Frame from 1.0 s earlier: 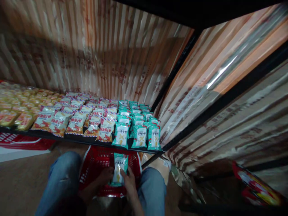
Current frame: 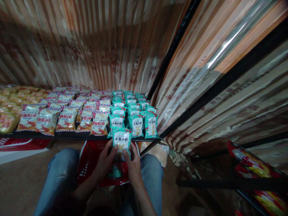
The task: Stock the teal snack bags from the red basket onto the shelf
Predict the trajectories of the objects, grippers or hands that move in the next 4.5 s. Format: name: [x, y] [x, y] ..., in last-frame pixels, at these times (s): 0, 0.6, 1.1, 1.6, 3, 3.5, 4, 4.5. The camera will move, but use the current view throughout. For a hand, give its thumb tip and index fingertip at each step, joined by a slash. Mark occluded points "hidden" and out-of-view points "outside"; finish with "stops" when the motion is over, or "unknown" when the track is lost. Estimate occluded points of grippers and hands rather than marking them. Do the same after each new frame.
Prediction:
teal snack bag: [122, 143] [113, 162] [110, 164] [111, 164] [124, 154] [129, 153] [125, 150] [121, 144]
left hand: [119, 146]/[117, 140] [115, 163]/[115, 158] [108, 165]/[108, 157] [109, 168]/[111, 158] [123, 156]/[118, 151] [127, 153]/[123, 150] [122, 151]/[117, 145] [117, 146]/[114, 141]
right hand: [125, 150]/[128, 141] [115, 179]/[115, 163] [117, 177]/[116, 164] [117, 174]/[120, 160] [127, 156]/[128, 148] [133, 154]/[132, 147] [129, 152]/[128, 145] [124, 147]/[126, 139]

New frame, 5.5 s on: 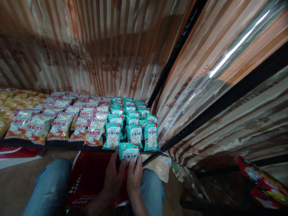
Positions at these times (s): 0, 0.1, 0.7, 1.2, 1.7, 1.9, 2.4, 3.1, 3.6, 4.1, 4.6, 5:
teal snack bag: [129, 156] [124, 154] [115, 146] [115, 145] [116, 144] [117, 144] [117, 143] [117, 139] [117, 139] [117, 139] [117, 139] [121, 143]
left hand: [122, 160]/[119, 151] [117, 157]/[114, 148] [107, 149]/[104, 142] [108, 147]/[104, 137] [108, 145]/[105, 135] [108, 147]/[104, 136] [108, 152]/[110, 141] [108, 146]/[111, 136] [107, 148]/[110, 137] [114, 149]/[117, 137] [113, 147]/[119, 137] [118, 143]/[121, 137]
right hand: [132, 159]/[135, 152] [127, 158]/[131, 149] [114, 150]/[121, 142] [114, 147]/[124, 138] [114, 145]/[124, 137] [115, 145]/[124, 137] [115, 144]/[124, 136] [114, 140]/[123, 133] [115, 139]/[124, 133] [119, 144]/[124, 134] [129, 140]/[130, 128] [120, 102]/[116, 99]

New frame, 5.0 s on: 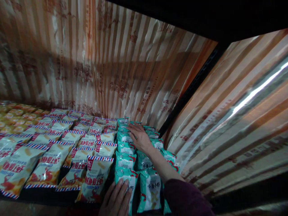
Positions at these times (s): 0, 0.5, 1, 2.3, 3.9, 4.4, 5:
teal snack bag: [126, 188] [126, 185] [127, 182] [123, 181] stops
right hand: [131, 132]/[126, 127] [120, 121]/[119, 123] [123, 121]/[121, 118] outside unknown

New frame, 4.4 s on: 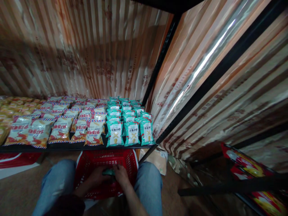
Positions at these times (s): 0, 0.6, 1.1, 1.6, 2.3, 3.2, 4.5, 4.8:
teal snack bag: [108, 172] [105, 182] [105, 170] [104, 176] [106, 176] [104, 173] [115, 180] [116, 184]
left hand: [109, 178]/[111, 173] [103, 180]/[106, 168] [97, 165]/[103, 165] [97, 170]/[98, 169] [96, 168]/[98, 168] [98, 162]/[99, 168] [115, 178]/[114, 170] [117, 187]/[118, 178]
right hand: [114, 163]/[111, 169] [115, 167]/[111, 173] [114, 169]/[116, 166] [116, 167]/[114, 167] [117, 168]/[115, 173] [109, 180]/[110, 163] [122, 165]/[118, 167] [126, 165]/[120, 168]

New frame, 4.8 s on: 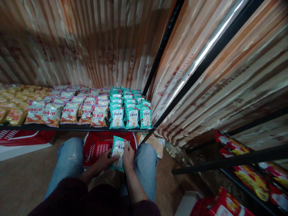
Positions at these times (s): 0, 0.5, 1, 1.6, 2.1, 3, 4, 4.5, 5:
teal snack bag: [119, 153] [117, 154] [118, 151] [113, 146] [114, 142] [114, 140] [118, 136] [124, 137] [130, 134]
left hand: [119, 156]/[120, 152] [118, 156]/[118, 151] [118, 154]/[117, 149] [111, 144]/[113, 145] [110, 139]/[113, 140] [110, 134]/[111, 138] [113, 131]/[114, 134] [122, 134]/[120, 131] [129, 132]/[126, 130]
right hand: [127, 142]/[122, 145] [128, 142]/[121, 146] [125, 142]/[121, 145] [122, 144]/[117, 143] [119, 144]/[119, 141] [118, 141]/[119, 138] [123, 137]/[120, 136] [130, 138]/[126, 137] [137, 136]/[133, 135]

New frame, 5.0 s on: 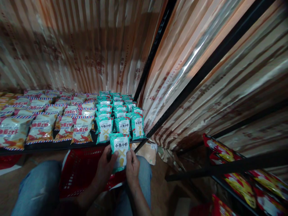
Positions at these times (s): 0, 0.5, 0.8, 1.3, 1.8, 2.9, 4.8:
teal snack bag: [120, 151] [126, 149] [130, 144] [136, 134] [140, 129] [142, 130] [142, 128]
left hand: [118, 151]/[116, 146] [126, 150]/[123, 144] [131, 148]/[127, 143] [135, 139]/[131, 134] [139, 134]/[135, 130] [139, 135]/[138, 135] [141, 143]/[143, 133]
right hand: [128, 152]/[124, 150] [134, 151]/[130, 147] [138, 147]/[136, 143] [135, 150]/[140, 141] [132, 147]/[141, 137] [143, 143]/[146, 135] [138, 139]/[143, 131]

